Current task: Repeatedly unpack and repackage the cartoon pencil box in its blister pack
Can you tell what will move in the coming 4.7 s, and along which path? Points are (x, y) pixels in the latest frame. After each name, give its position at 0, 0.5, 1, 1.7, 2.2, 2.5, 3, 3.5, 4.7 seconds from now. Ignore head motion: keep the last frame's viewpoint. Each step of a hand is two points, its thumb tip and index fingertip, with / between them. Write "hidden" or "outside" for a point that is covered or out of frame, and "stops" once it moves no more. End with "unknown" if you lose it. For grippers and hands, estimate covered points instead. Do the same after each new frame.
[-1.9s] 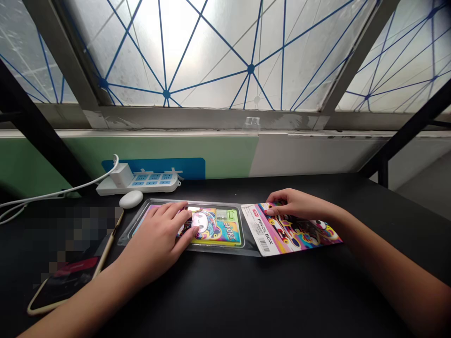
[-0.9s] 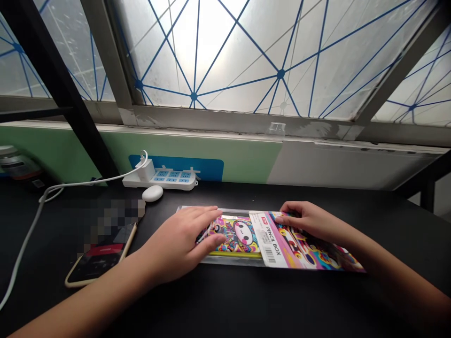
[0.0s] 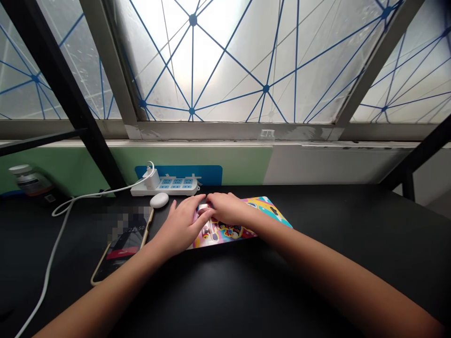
cartoon pencil box: hidden hidden hidden hidden hidden hidden (226, 213) (217, 217) (224, 210)
clear plastic blister tray: hidden hidden hidden hidden hidden hidden (228, 215) (218, 218) (224, 212)
colorful printed backing card: (236, 223) (232, 222) (237, 223) (233, 223) (229, 229) (227, 224) (233, 216) (223, 232) (229, 209)
left hand: (211, 209)/(208, 196) (173, 184)/(187, 189) (174, 181)/(190, 190) (198, 204)/(201, 197) (209, 214)/(208, 206) (207, 213)/(204, 200) (205, 229)/(207, 224) (213, 229)/(208, 204) (218, 222)/(220, 198)
right hand: (204, 211)/(207, 209) (244, 212)/(247, 206) (246, 214)/(247, 208) (242, 216)/(241, 208) (216, 220)/(217, 207) (214, 214)/(214, 201) (220, 232)/(216, 236) (224, 214)/(224, 203) (236, 216)/(240, 208)

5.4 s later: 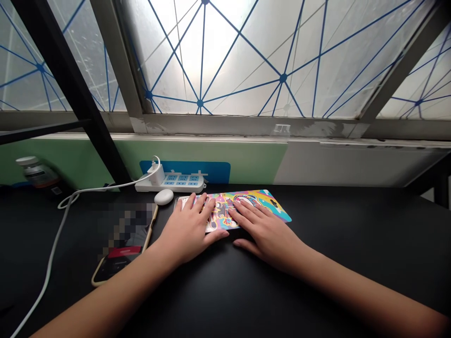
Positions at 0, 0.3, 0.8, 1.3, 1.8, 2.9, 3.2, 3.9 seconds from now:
clear plastic blister tray: (210, 208) (201, 206) (186, 203) (222, 214) (222, 215) (231, 216) (230, 216) (223, 216)
colorful printed backing card: (233, 210) (243, 211) (265, 214) (292, 210) (301, 219) (238, 284) (243, 277) (246, 306)
left hand: (226, 231)/(215, 201) (225, 231)/(215, 198) (227, 235)/(216, 201) (228, 231)/(219, 203) (219, 219)/(216, 206) (219, 219)/(225, 212) (218, 218)/(223, 210) (218, 218)/(222, 208)
right hand: (236, 240)/(227, 212) (258, 241)/(245, 213) (234, 246)/(229, 209) (244, 229)/(243, 203) (253, 230)/(239, 205) (176, 309)/(171, 259) (181, 299)/(179, 253) (233, 224)/(235, 203)

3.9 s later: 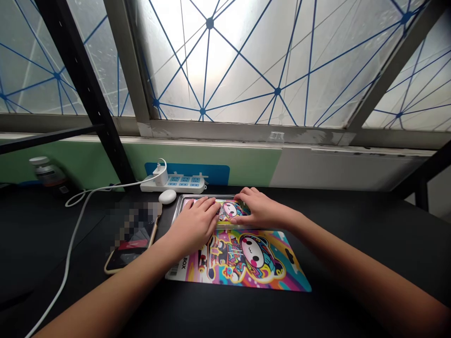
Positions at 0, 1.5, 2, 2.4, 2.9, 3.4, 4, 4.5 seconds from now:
cartoon pencil box: (221, 212) (237, 257) (247, 253) (249, 255) (250, 257) (238, 251) stops
left hand: (218, 216)/(222, 207) (196, 276)/(206, 237) (201, 281)/(193, 215) (203, 276)/(194, 220) (206, 253)/(210, 258) (202, 258)/(202, 229) (201, 278)/(191, 209) (203, 277)/(196, 214)
right hand: (231, 221)/(233, 203) (284, 282)/(271, 249) (285, 221)/(277, 228) (306, 268)/(280, 237) (288, 250)/(279, 240) (273, 264)/(273, 235) (225, 229)/(226, 232) (237, 223)/(233, 226)

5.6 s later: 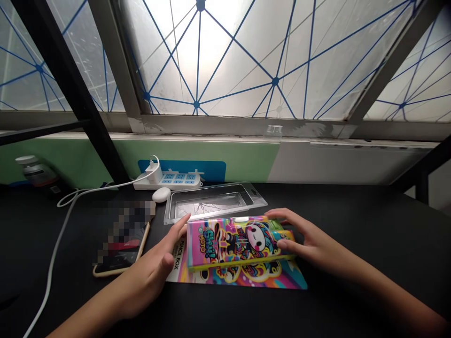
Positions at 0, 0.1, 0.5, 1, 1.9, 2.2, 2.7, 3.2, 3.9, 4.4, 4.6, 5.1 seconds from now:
cartoon pencil box: (240, 241) (239, 244) (235, 232) (206, 199) (206, 202) (207, 202) (206, 203) (205, 205) (204, 203) (204, 202) (204, 202) (219, 212)
clear plastic blister tray: (214, 203) (214, 203) (214, 203) (214, 203) (210, 204) (212, 204) (211, 204) (210, 205) (209, 204) (208, 204) (208, 204) (222, 213)
colorful printed backing card: (236, 269) (236, 269) (236, 269) (236, 269) (238, 270) (246, 282) (278, 221) (283, 211) (288, 200) (289, 196) (288, 198) (289, 216)
left hand: (175, 255)/(185, 216) (183, 261)/(185, 215) (189, 254)/(181, 205) (194, 210)/(183, 191) (226, 205)/(219, 191) (227, 205)/(220, 190) (221, 197)/(218, 189) (228, 208)/(224, 194) unknown
right hand: (278, 244)/(265, 218) (276, 256)/(263, 220) (274, 252)/(263, 210) (232, 204)/(226, 191) (226, 247)/(235, 237) (231, 246)/(243, 243) (265, 194)/(269, 199) (250, 228)/(238, 208) (271, 209)/(247, 201) (275, 205)/(251, 199) (272, 207)/(250, 199) (266, 234)/(239, 209)

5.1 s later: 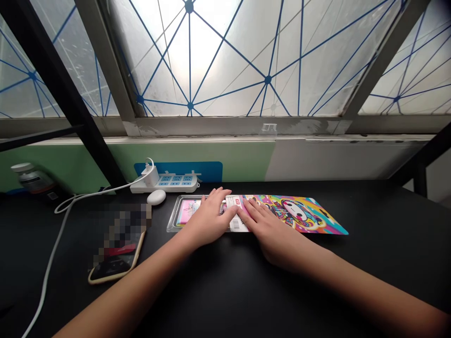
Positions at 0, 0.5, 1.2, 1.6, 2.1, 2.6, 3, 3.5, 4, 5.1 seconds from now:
cartoon pencil box: (215, 212) (221, 215) (204, 214) hidden hidden hidden hidden hidden hidden (228, 219)
clear plastic blister tray: (215, 214) (221, 217) (204, 217) hidden hidden hidden hidden hidden hidden (228, 220)
colorful printed backing card: (283, 214) (282, 216) (268, 216) (237, 215) (237, 215) (235, 214) (237, 214) (239, 212) (233, 213) (232, 234)
left hand: (237, 206)/(233, 193) (218, 203)/(215, 194) (186, 187)/(198, 180) (174, 181)/(192, 178) (167, 181)/(190, 178) (182, 182)/(193, 183) (179, 181)/(192, 184) (190, 187)/(197, 184) (215, 219)/(210, 192) (218, 235)/(220, 221)
right hand: (263, 233)/(235, 208) (239, 245)/(235, 209) (211, 258)/(217, 210) (188, 247)/(188, 224) (245, 238)/(240, 212) (251, 231)/(243, 208) (259, 220)/(250, 207) (243, 236)/(242, 204) (261, 205)/(263, 185) (267, 234)/(244, 211)

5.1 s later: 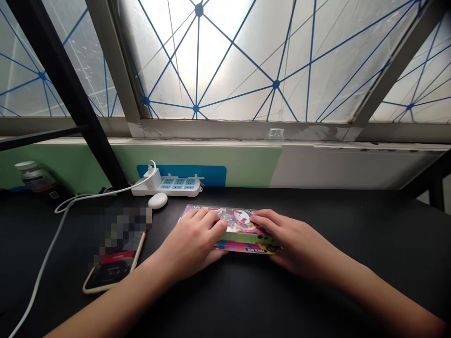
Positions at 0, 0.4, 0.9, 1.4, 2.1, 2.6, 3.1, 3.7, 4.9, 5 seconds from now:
cartoon pencil box: (233, 227) (237, 229) (236, 224) (239, 223) hidden hidden hidden (230, 222) (224, 211) (226, 212)
clear plastic blister tray: (233, 229) (238, 232) (238, 224) (239, 225) hidden hidden (195, 212) (231, 223) (226, 213) (229, 214)
colorful printed backing card: (236, 244) (241, 249) (239, 225) (241, 228) (248, 227) (257, 228) (274, 223) (305, 223) (346, 215) (338, 217)
left hand: (221, 244)/(223, 230) (224, 241)/(216, 212) (218, 241)/(225, 207) (223, 229)/(220, 206) (234, 257)/(230, 216) (234, 253)/(221, 211) (235, 249)/(222, 211) (225, 243)/(222, 210) (217, 230)/(218, 205) (215, 224)/(212, 199)
right hand: (274, 246)/(250, 220) (272, 253)/(253, 229) (259, 237)/(259, 197) (264, 232)/(267, 214) (246, 267)/(234, 228) (272, 261)/(255, 230) (244, 268)/(235, 221) (261, 258)/(253, 213) (316, 214)/(278, 194) (308, 225)/(271, 205)

